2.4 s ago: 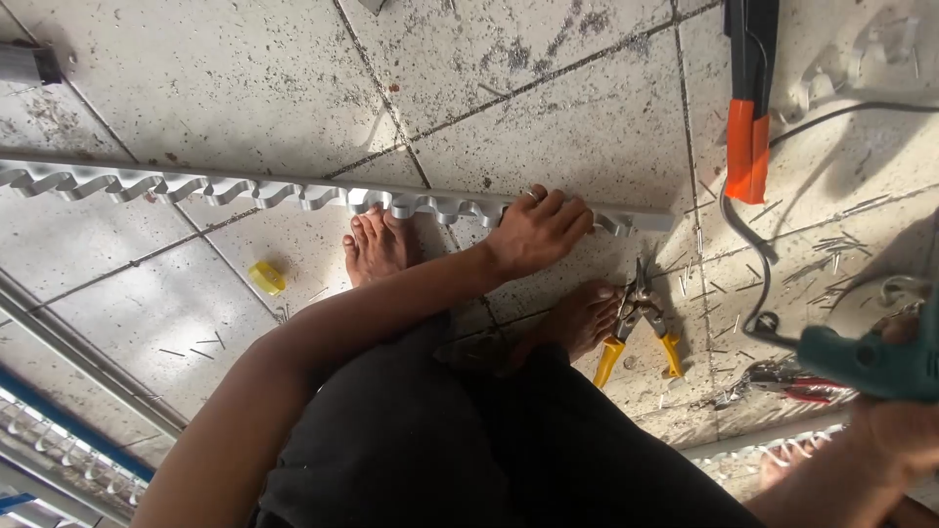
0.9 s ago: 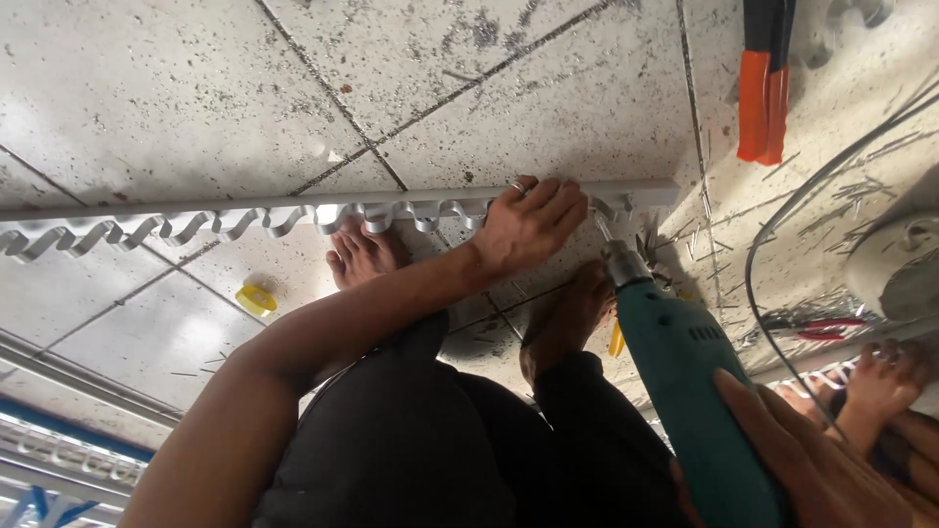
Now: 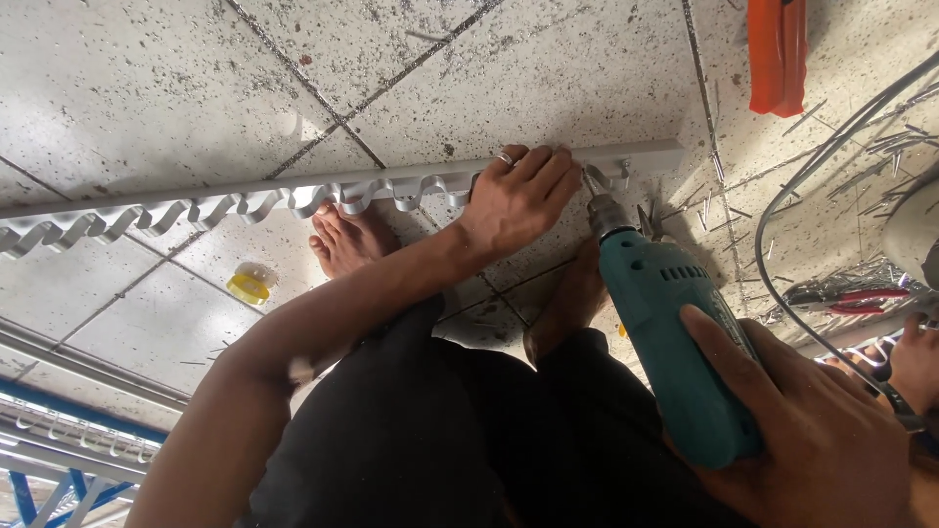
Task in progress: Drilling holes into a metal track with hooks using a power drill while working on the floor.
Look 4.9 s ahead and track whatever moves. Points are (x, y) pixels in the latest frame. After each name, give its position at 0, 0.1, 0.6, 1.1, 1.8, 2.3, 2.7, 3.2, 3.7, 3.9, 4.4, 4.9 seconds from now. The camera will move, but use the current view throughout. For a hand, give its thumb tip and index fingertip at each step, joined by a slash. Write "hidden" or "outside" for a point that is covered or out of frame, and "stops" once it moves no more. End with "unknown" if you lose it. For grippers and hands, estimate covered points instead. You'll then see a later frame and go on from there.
teal power drill: (672, 334) (671, 332) (642, 323) (647, 315) (669, 320) (668, 322) (656, 324) (676, 318) (679, 309) (710, 364) (674, 364) (645, 333)
metal track with wavy hooks: (352, 186) (352, 187) (362, 183) (361, 182) (355, 185) (355, 184) (357, 183) (349, 186) (349, 184) (348, 186) (327, 186) (328, 190)
left hand: (566, 168)/(573, 161) (564, 167)/(573, 161) (565, 163)/(574, 160) (565, 169)/(573, 161) (567, 167)/(571, 165) (566, 170)/(571, 165) (566, 171)/(574, 167) (567, 175)/(573, 168) (566, 173)/(571, 167) (564, 171)/(571, 167) (493, 172)/(501, 167) (521, 177)/(521, 167)
right hand: (692, 441)/(701, 310) (696, 443)/(695, 311) (690, 397)/(624, 308) (693, 396)/(635, 294) (706, 472)/(654, 306) (684, 453)/(660, 300) (713, 428)/(642, 311) (713, 460)/(662, 300) (726, 456)/(675, 289) (766, 476)/(715, 358) (743, 476)/(679, 350) (693, 482)/(652, 319)

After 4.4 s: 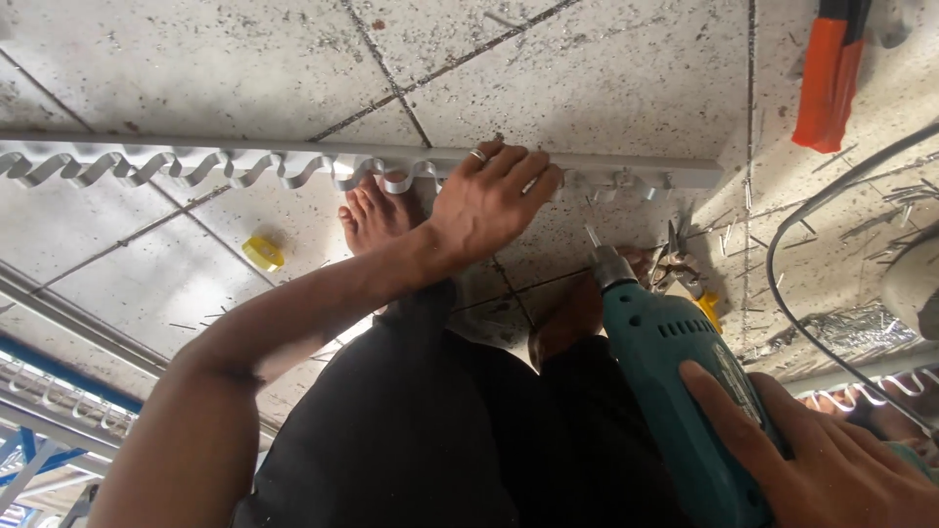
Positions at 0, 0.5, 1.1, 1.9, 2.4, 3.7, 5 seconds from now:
teal power drill: (684, 384) (666, 351) (655, 342) (632, 335) (633, 335) (715, 386) (703, 351)
metal track with wavy hooks: (370, 161) (368, 165) (367, 167) (357, 169) (353, 171) (405, 163) (440, 169)
left hand: (536, 174)/(548, 169) (563, 182)/(565, 172) (558, 180)/(562, 175) (553, 187)/(562, 177) (552, 188)/(560, 181) (463, 202)/(500, 159) (593, 182)/(601, 178)
right hand: (738, 500)/(694, 372) (693, 501)/(680, 338) (683, 492)/(659, 328) (657, 457)/(621, 314) (658, 461)/(620, 316) outside/(731, 374) (734, 494)/(717, 346)

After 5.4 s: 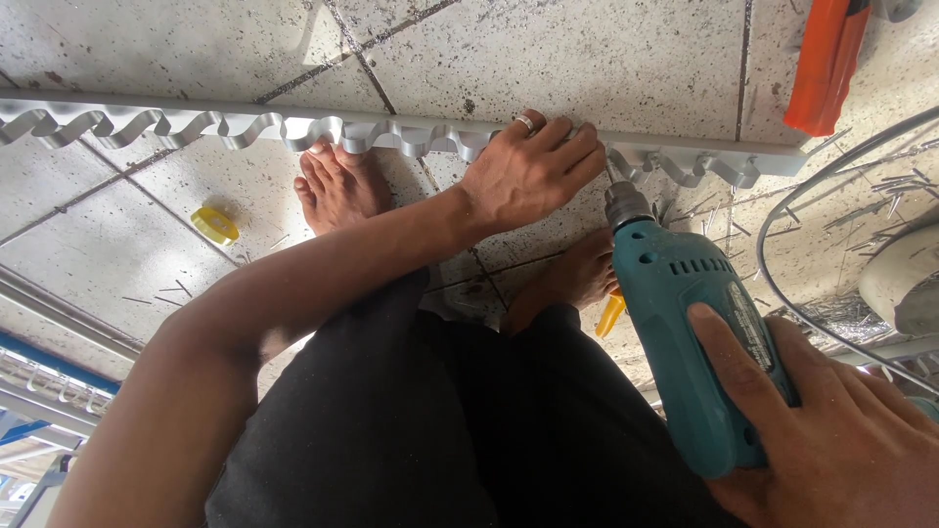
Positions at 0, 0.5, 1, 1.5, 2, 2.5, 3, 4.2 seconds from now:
teal power drill: (694, 323) (679, 322) (676, 321) (676, 320) (672, 306) (688, 347) (658, 337) (622, 307)
metal track with wavy hooks: (411, 132) (410, 134) (401, 137) (399, 136) (395, 133) (389, 127) (389, 125) (405, 115)
left hand: (583, 147)/(589, 146) (582, 156)/(592, 150) (577, 160)/(590, 151) (575, 159)/(585, 150) (574, 159)/(587, 149) (550, 140)/(565, 127) (529, 137)/(538, 124) (540, 123)/(550, 114)
right hand: (716, 463)/(704, 315) (692, 460)/(679, 308) (697, 451)/(673, 298) (685, 439)/(675, 293) (660, 407)/(685, 282) (721, 500)/(695, 337) (692, 509)/(673, 329) (632, 421)/(632, 286)

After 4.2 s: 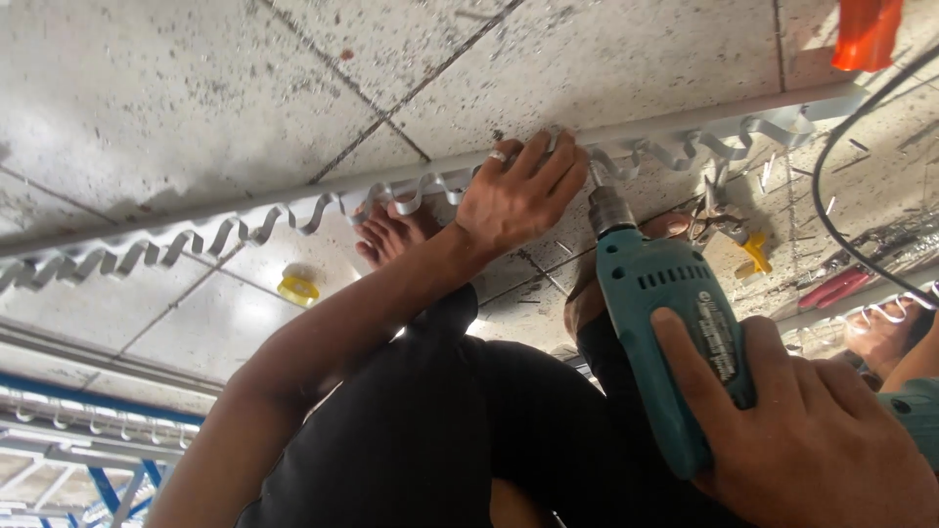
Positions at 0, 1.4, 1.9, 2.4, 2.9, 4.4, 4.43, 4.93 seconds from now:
teal power drill: (672, 326) (675, 321) (718, 380) (672, 359) (652, 337) (595, 334) (596, 334) (610, 331)
metal track with wavy hooks: (440, 173) (429, 182) (422, 179) (409, 183) (419, 185) (407, 183) stops
left hand: (566, 154)/(575, 148) (568, 163)/(575, 157) (511, 180)/(529, 144) (504, 173)/(512, 161) stops
right hand: (698, 433)/(679, 308) (711, 458)/(692, 300) (759, 491)/(731, 377) (732, 466)/(686, 361) (709, 482)/(658, 332) (641, 396)/(584, 308) (641, 403)/(586, 309) (643, 444)/(598, 309)

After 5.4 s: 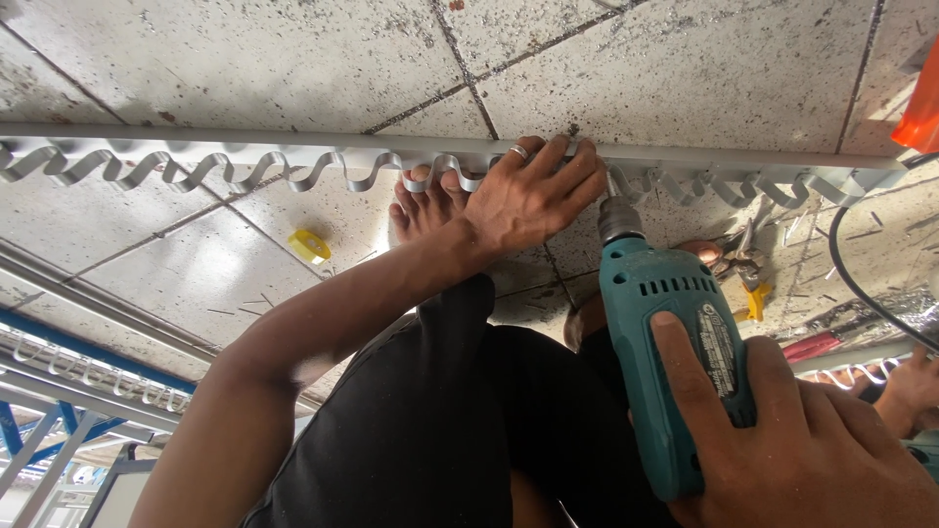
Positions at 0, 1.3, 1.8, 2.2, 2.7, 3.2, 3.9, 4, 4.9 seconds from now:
teal power drill: (672, 340) hidden hidden hidden (717, 366) (706, 351) (700, 349) (699, 349) (663, 337)
left hand: (577, 166)/(592, 160) (601, 176)/(604, 175) (586, 171)/(599, 165) (502, 158)/(513, 141) (573, 158)/(592, 146) (571, 162)/(594, 151) (572, 158)/(597, 151) stops

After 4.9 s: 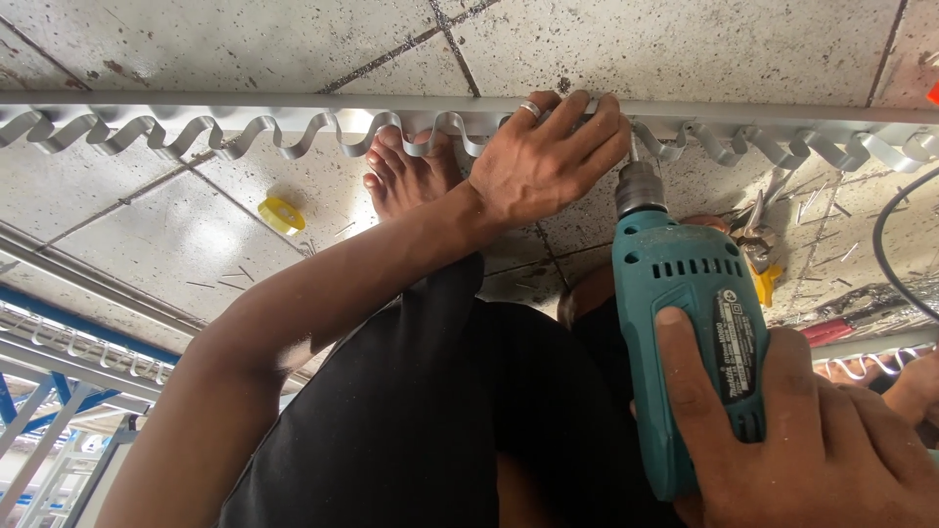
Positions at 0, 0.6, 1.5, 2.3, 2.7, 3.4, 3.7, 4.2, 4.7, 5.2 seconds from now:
teal power drill: (690, 326) (685, 327) (699, 326) (704, 318) (742, 383) (758, 388) (784, 392) (797, 364) (766, 343) (765, 341)
metal track with wavy hooks: (472, 116) (467, 117) (470, 119) (481, 114) (539, 112) (598, 107) (583, 119) (564, 122) (554, 120) (556, 119)
left hand: (597, 122)/(615, 116) (595, 125)/(615, 118) (596, 123)/(616, 119) (594, 133)/(624, 114) (560, 137)/(612, 104) (633, 96)/(669, 82) (650, 125)/(684, 111) (645, 135)/(669, 125) stops
right hand: (702, 410)/(676, 305) (688, 417)/(677, 305) (680, 426)/(683, 308) (740, 467)/(711, 305) (777, 498)/(773, 372) (815, 504)/(785, 381) (774, 486)/(845, 386) (778, 469)/(855, 351) (774, 502)/(801, 337) (764, 499)/(800, 334)

